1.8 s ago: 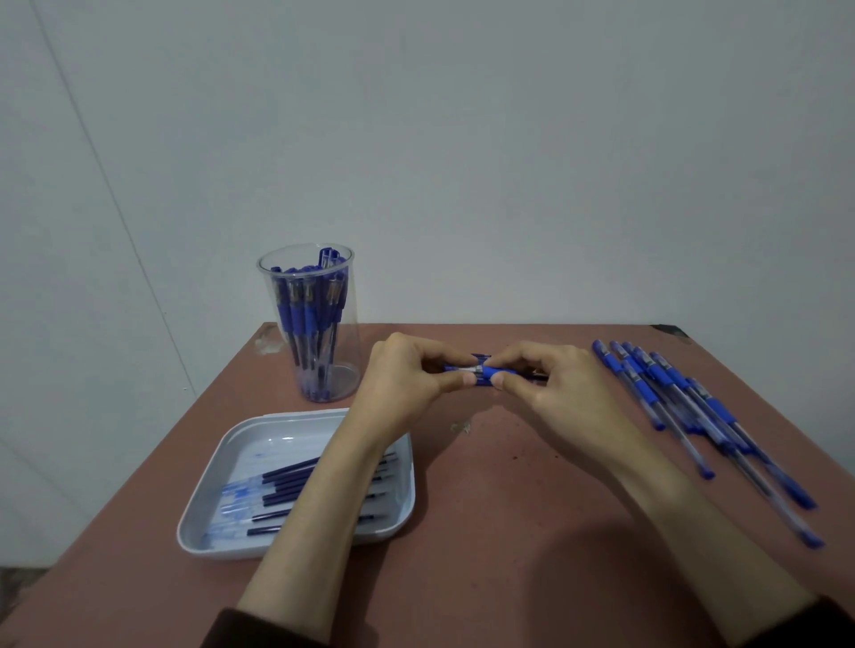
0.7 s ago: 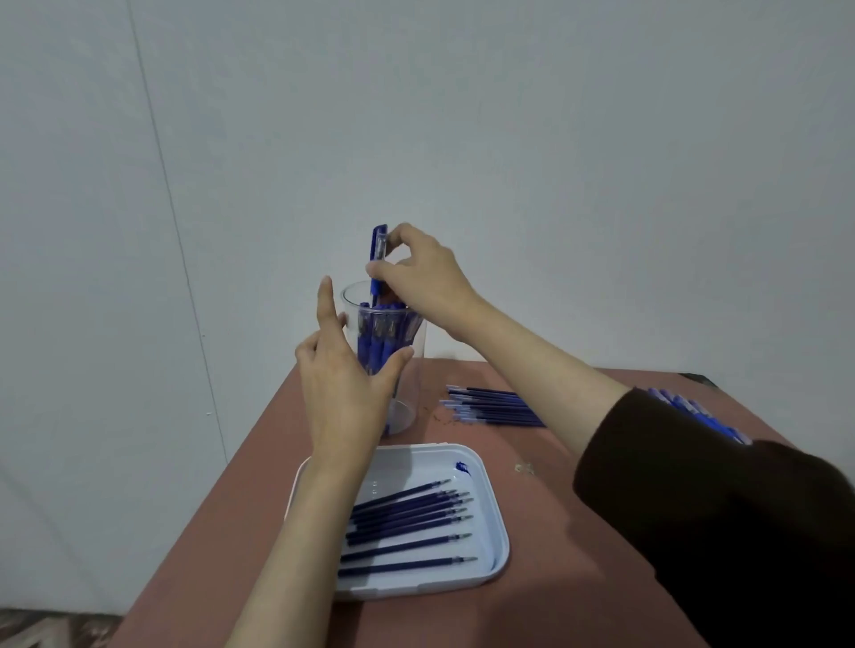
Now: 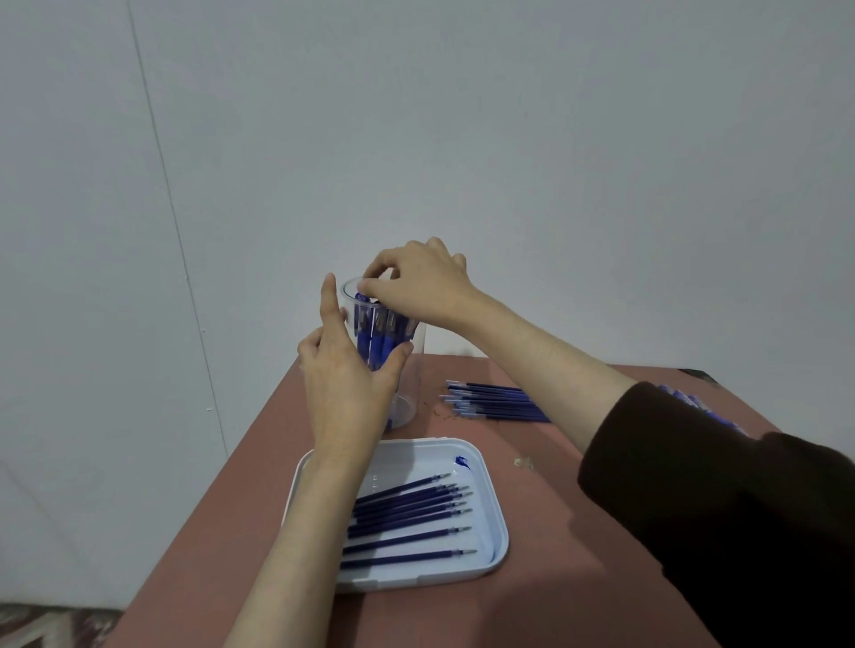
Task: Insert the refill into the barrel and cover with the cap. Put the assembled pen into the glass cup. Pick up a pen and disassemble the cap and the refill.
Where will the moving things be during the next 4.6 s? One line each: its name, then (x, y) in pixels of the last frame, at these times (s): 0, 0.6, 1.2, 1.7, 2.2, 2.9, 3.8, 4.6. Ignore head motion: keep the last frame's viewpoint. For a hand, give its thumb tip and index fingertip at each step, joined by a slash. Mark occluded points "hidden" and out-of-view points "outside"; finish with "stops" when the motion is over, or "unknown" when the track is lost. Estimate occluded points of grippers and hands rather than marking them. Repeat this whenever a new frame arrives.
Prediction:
clear pen barrel with blue grip: hidden hidden (760, 457) (759, 433) (629, 394) (660, 414) (668, 418) (640, 427)
clear pen cap with blue clip: hidden hidden (700, 397) (694, 376) (544, 377) (568, 388) (564, 390) (584, 491)
left hand: (410, 342)/(327, 271) (504, 350)/(493, 301) (599, 410)/(604, 376) (594, 406)/(602, 373) (521, 379)/(533, 344) (556, 378)/(561, 371) (544, 381)/(558, 374) (567, 374)/(589, 377)
right hand: (356, 274)/(361, 292) (501, 318)/(482, 315) (705, 426)/(723, 426) (685, 384)/(723, 404) (551, 386)/(534, 365) (568, 386)/(547, 377) (558, 400)/(551, 387) (565, 386)/(547, 393)

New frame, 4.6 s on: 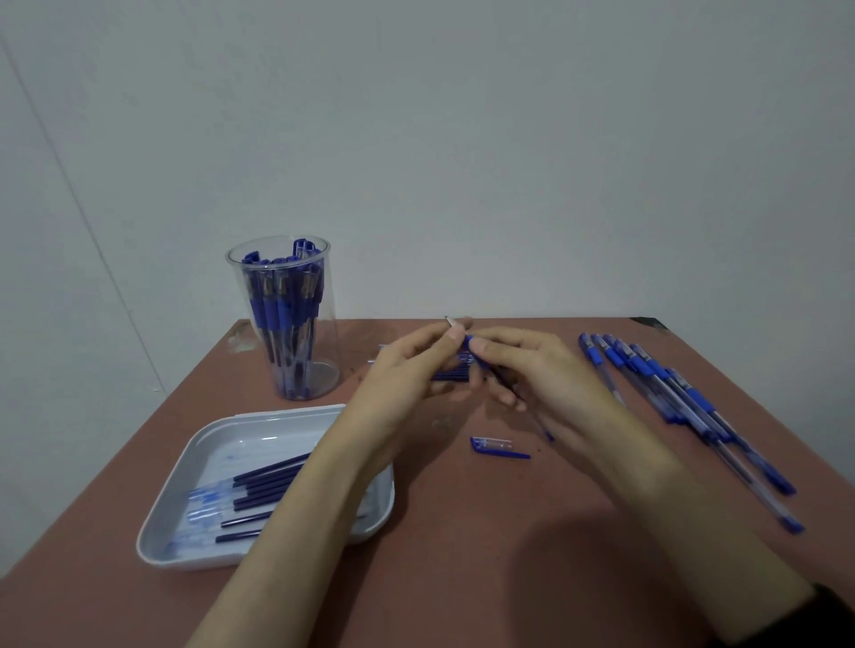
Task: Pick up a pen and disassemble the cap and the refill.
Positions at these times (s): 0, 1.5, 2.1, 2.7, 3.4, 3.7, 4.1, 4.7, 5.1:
clear pen barrel with blue grip: (501, 378) (503, 377) (522, 366) (503, 379) (528, 359) (539, 351) (531, 356) (484, 377) (469, 387)
small silver pen tip cone: (454, 326) (411, 310) (464, 426) stops
blue ink refill: hidden hidden hidden (431, 334) (405, 244) (430, 319) (434, 345) hidden hidden
blue ink refill: (271, 466) (271, 466) (271, 466) (271, 466) (271, 466) (271, 466) (271, 466) (271, 466) (286, 454)
left hand: (465, 327)/(489, 330) (424, 312)/(421, 294) (463, 420)/(479, 401) (399, 303)/(400, 310) (402, 246)/(418, 195) (417, 316)/(437, 304) (425, 337)/(442, 340) (380, 370)/(390, 370) (283, 439)/(312, 437)
right hand: (471, 341)/(452, 350) (465, 358)/(459, 356) (489, 346)/(484, 346) (468, 362)/(461, 360) (494, 348)/(487, 347) (505, 338)/(500, 341) (492, 342)/(487, 346) (452, 372)/(448, 374) (435, 384)/(429, 390)

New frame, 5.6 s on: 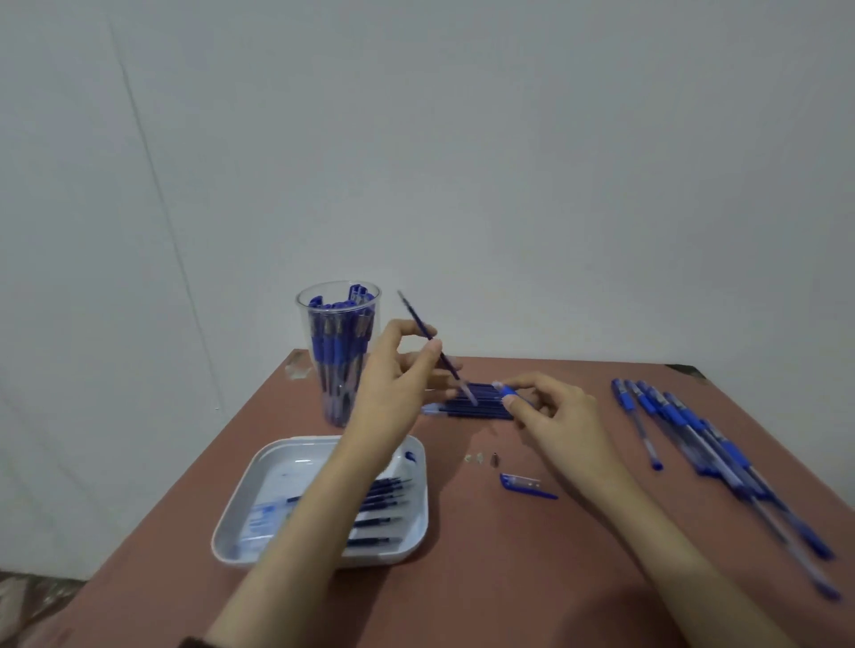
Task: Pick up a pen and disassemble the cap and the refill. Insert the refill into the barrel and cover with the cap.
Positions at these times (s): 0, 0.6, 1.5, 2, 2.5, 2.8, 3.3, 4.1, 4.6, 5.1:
clear pen barrel with blue grip: (534, 408) (548, 405) (543, 409) (548, 409) (555, 405) (540, 407) (545, 400) (527, 412) stops
small silver pen tip cone: (496, 460) (496, 460) (496, 460) (496, 460) (498, 442) (479, 367) (491, 381) (489, 360) stops
blue ink refill: (437, 347) (440, 347) (444, 352) (519, 332) (550, 388) hidden hidden hidden hidden hidden
left hand: (437, 339)/(440, 336) (462, 350)/(438, 336) (471, 358)/(449, 342) (491, 402)/(500, 370) (503, 432)/(514, 422) (479, 372)/(476, 347) (489, 381)/(484, 354) (493, 362)/(501, 356) stops
right hand: (504, 397)/(496, 393) (516, 393)/(507, 387) (506, 398)/(499, 385) (535, 371)/(519, 363) (542, 367)/(525, 358) (512, 386)/(502, 377) (508, 393)/(497, 380) (502, 381)/(490, 378) stops

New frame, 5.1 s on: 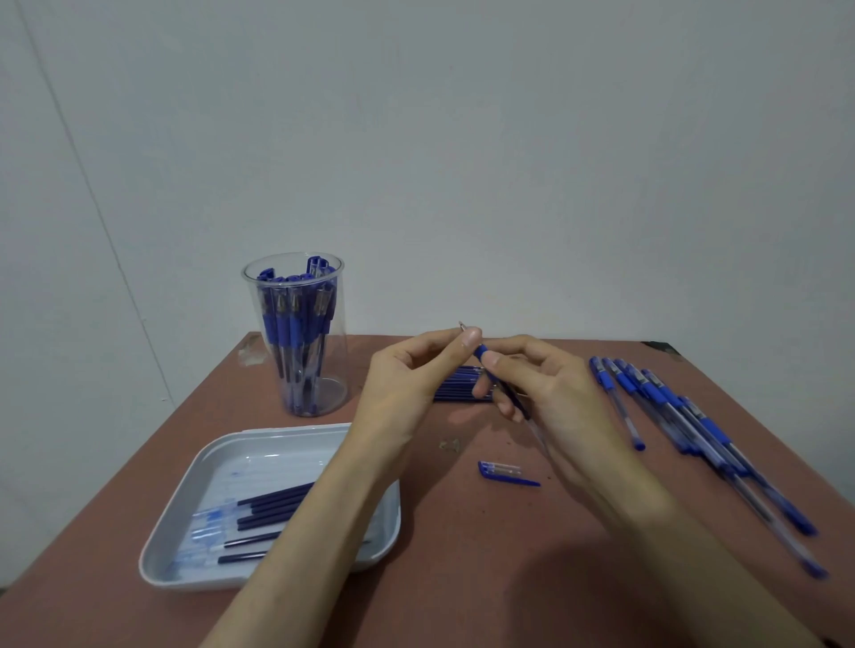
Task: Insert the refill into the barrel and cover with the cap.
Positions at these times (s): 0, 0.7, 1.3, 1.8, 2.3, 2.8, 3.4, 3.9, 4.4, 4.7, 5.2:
clear pen barrel with blue grip: (509, 391) (546, 398) (538, 373) (528, 381) (516, 382) (449, 329) (283, 272) (286, 321) hidden hidden hidden
clear pen cap with blue clip: (506, 473) (506, 473) (435, 384) (444, 387) (455, 382) (392, 295) (277, 214) (280, 276) hidden hidden hidden
small silver pen tip cone: (469, 334) (513, 337) (478, 368) (469, 384) hidden hidden hidden hidden hidden hidden hidden
left hand: (472, 336)/(483, 335) (512, 407)/(506, 392) (446, 392)/(442, 376) (459, 395)/(456, 382) (470, 388)/(465, 377) (368, 326)/(320, 255) (328, 324)/(216, 247) (326, 323)/(216, 247) (303, 312)/(239, 238) (486, 367)/(482, 318) (515, 382)/(515, 352)
right hand: (485, 357)/(470, 354) (521, 357)/(513, 364) (497, 377)/(484, 369) (494, 383)/(477, 372) (486, 383)/(472, 375) (421, 325)/(407, 310) (284, 245)/(282, 214) (277, 258)/(294, 285) (341, 251)/(331, 259) (531, 339)/(515, 341) (629, 395)/(616, 387)

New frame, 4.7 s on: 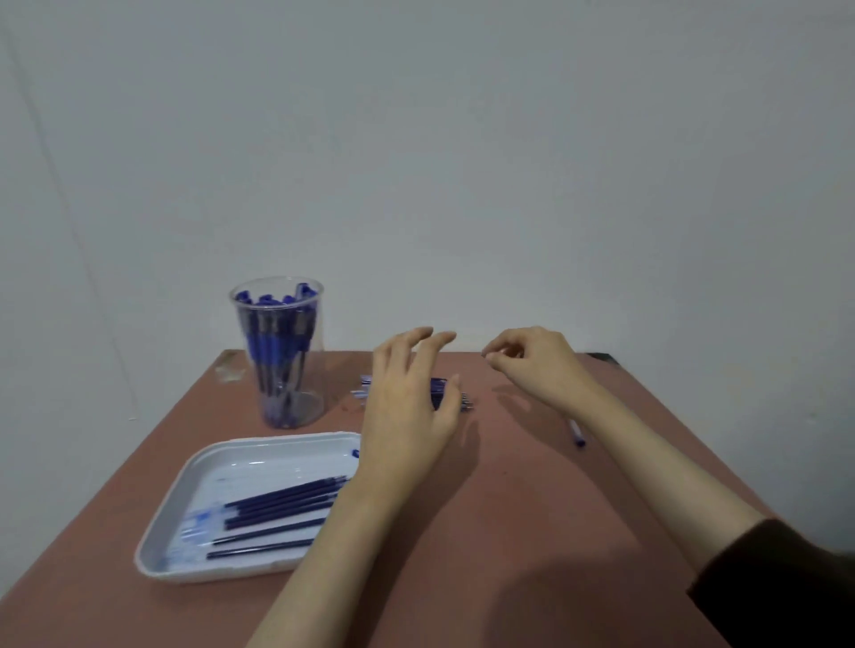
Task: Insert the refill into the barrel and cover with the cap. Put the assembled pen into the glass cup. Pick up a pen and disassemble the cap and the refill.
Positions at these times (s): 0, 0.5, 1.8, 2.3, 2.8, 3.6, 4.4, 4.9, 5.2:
clear pen barrel with blue grip: hidden (569, 404) (499, 399) (522, 396) (487, 400) (470, 405) (473, 404) (469, 408) (482, 407)
clear pen cap with blue clip: hidden (548, 377) (437, 378) (465, 461) (469, 476) stops
small silver pen tip cone: hidden hidden hidden (474, 361) (442, 365) (430, 361) (437, 352) (426, 352) (404, 350)
left hand: (453, 377)/(449, 335) (477, 390)/(478, 365) (429, 373)/(437, 366) (459, 447)/(460, 445) (441, 385)/(442, 375) (435, 359)/(432, 356) (436, 359)/(448, 356) (426, 353)/(421, 328) (410, 354)/(409, 342)
right hand: (491, 353)/(478, 355) (575, 400)/(565, 394) (444, 379)/(434, 366) (487, 379)/(485, 371) (453, 382)/(444, 387) (437, 380)/(421, 381) (446, 370)/(429, 374) (441, 374)/(427, 380) (458, 376)/(448, 382)

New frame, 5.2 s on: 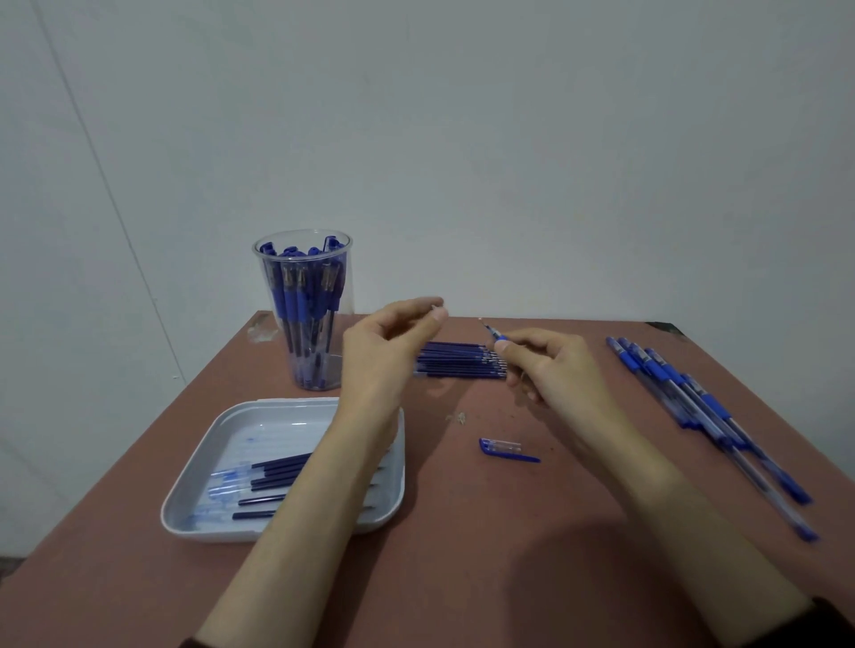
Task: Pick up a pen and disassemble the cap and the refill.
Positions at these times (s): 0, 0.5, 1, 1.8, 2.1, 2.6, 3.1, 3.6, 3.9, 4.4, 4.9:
clear pen barrel with blue grip: (526, 374) (539, 366) (519, 371) (509, 369) (505, 370) (535, 360) (540, 358) (539, 361) (522, 369) (473, 402) (472, 403)
small silver pen tip cone: (437, 309) (476, 425) (479, 421) (479, 421) (479, 421) (479, 421) (479, 421) (479, 421) (479, 421) hidden hidden
blue ink refill: hidden hidden (484, 338) (311, 192) (281, 148) (453, 269) (443, 333) (442, 343) hidden hidden hidden
left hand: (443, 314)/(443, 300) (476, 427)/(494, 406) (467, 323)/(476, 329) (303, 173)/(287, 134) (280, 132)/(276, 76) (463, 265)/(472, 260) (435, 324)/(456, 327) (417, 326)/(451, 335) (427, 321)/(455, 320) (352, 427)/(363, 422) (340, 454)/(353, 444)
right hand: (497, 340)/(486, 347) (507, 336)/(496, 343) (487, 344)/(474, 348) (473, 355)/(463, 359) (470, 362)/(462, 367) (502, 344)/(494, 343) (513, 341)/(501, 344) (508, 343)/(499, 349) (489, 353)/(482, 360) (438, 394)/(427, 403) (437, 397)/(423, 401)

